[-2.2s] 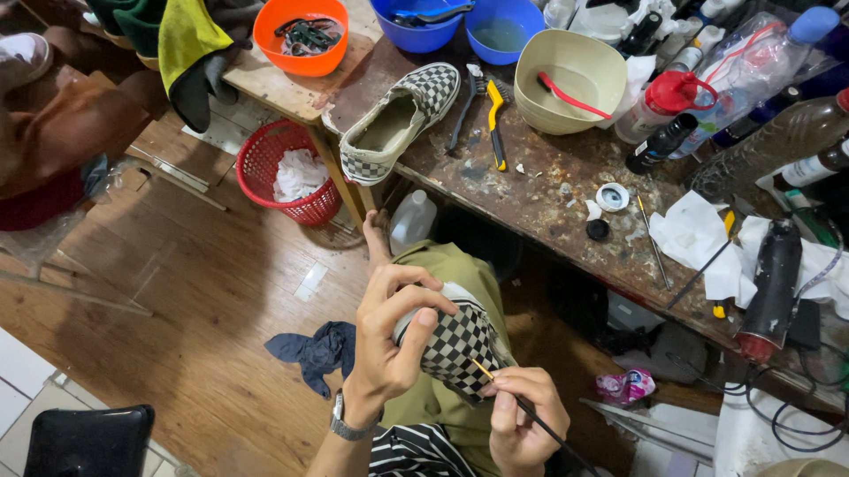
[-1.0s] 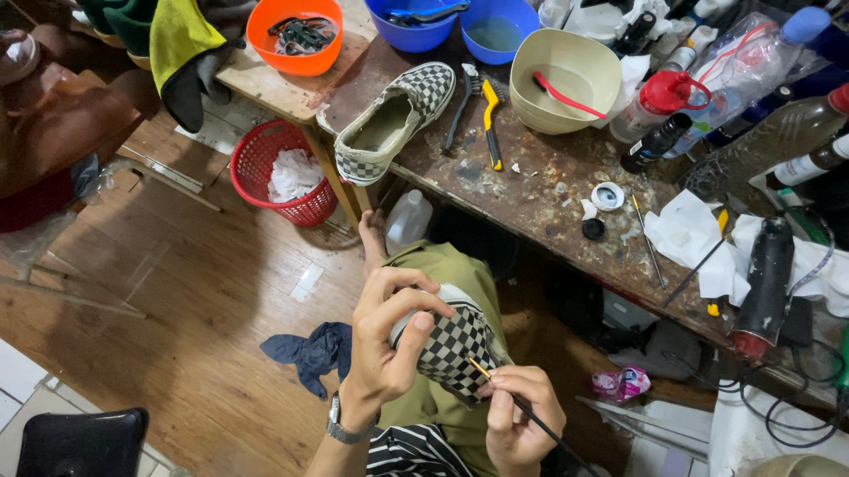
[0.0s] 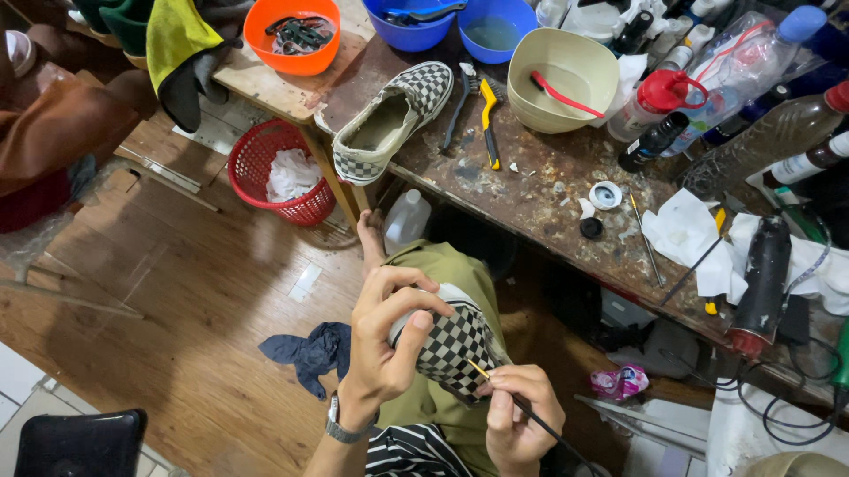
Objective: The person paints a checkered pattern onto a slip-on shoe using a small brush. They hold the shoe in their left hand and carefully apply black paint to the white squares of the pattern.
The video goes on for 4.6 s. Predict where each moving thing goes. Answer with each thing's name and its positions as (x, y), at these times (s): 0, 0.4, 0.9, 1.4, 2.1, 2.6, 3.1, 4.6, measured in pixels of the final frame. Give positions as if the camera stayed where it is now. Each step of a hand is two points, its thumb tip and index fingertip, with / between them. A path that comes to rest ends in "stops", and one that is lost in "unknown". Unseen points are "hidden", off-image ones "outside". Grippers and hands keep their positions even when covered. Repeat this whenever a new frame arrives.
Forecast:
thin black-handled paintbrush: (529, 413) (528, 414) (528, 416) (531, 412) (529, 410) (531, 412) (532, 400) (533, 316)
left hand: (422, 311)/(450, 313) (422, 310)/(450, 313) (420, 311)/(449, 314) (419, 312)/(447, 315) (417, 313)/(446, 316) (419, 312)/(447, 315) (415, 311)/(443, 313) (466, 243)/(474, 271)
right hand: (503, 386)/(497, 384) (501, 387)/(496, 385) (501, 389)/(497, 385) (506, 386)/(501, 384) (503, 384)/(495, 381) (506, 385)/(499, 382) (522, 390)/(517, 391) (498, 308)/(488, 313)

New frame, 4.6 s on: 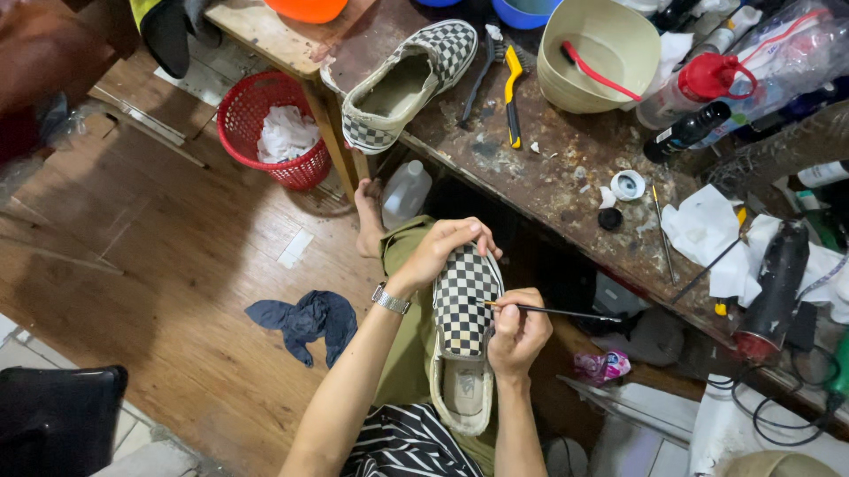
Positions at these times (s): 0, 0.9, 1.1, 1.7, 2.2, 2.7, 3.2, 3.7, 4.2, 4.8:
thin black-handled paintbrush: (548, 311) (547, 314) (547, 312) (545, 312) (544, 312) (543, 311) (544, 310) (548, 310) (550, 312) (606, 328)
left hand: (484, 229)/(489, 259) (482, 229)/(489, 259) (482, 228)/(490, 258) (483, 229)/(491, 259) (483, 229)/(491, 259) (483, 230)/(491, 259) (483, 231)/(490, 261) (483, 231)/(490, 261) (482, 229)/(490, 259) (432, 229)/(444, 252)
right hand: (512, 300)/(499, 303) (510, 302)/(497, 305) (508, 301)/(496, 306) (505, 302)/(492, 306) (502, 302)/(490, 304) (500, 301)/(489, 304) (502, 299)/(490, 302) (509, 301)/(495, 304) (512, 300)/(498, 303) (592, 327)/(587, 325)

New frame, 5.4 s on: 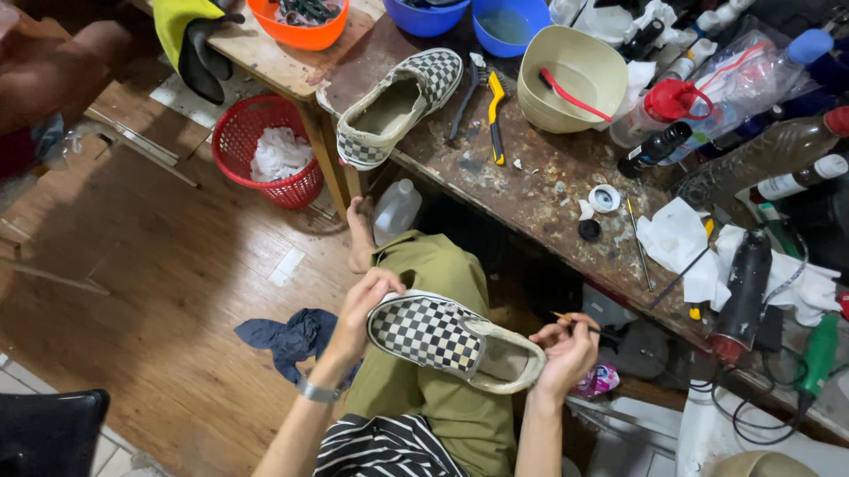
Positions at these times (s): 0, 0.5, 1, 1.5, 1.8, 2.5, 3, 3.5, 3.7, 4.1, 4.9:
checkered slip-on shoe: (452, 342) (465, 341) (462, 280) (492, 239) (502, 214) (524, 186) (530, 184) (528, 181) (529, 181) (525, 180) (519, 175)
thin black-handled paintbrush: (588, 329) (620, 310) (599, 321) (624, 312) (622, 304) (675, 235) (658, 227) (652, 224) (651, 223) (610, 253) (589, 251)
left hand: (388, 287)/(402, 292) (415, 318)/(433, 324) (434, 318)/(429, 301) (467, 281)/(461, 264) (483, 256)/(465, 226) (555, 273)/(484, 190) (539, 254)/(505, 172) (533, 261)/(507, 186) (534, 261)/(507, 187) (532, 258)/(507, 190) (526, 256)/(507, 191)
right hand: (582, 325)/(573, 319) (607, 305)/(598, 299) (578, 310)/(564, 303) (594, 300)/(583, 292) (595, 292)/(584, 285) (645, 222)/(633, 221) (627, 226)/(616, 228) (620, 225)/(610, 225) (618, 224)/(610, 224) (589, 236)/(574, 236) (554, 221)/(548, 222)

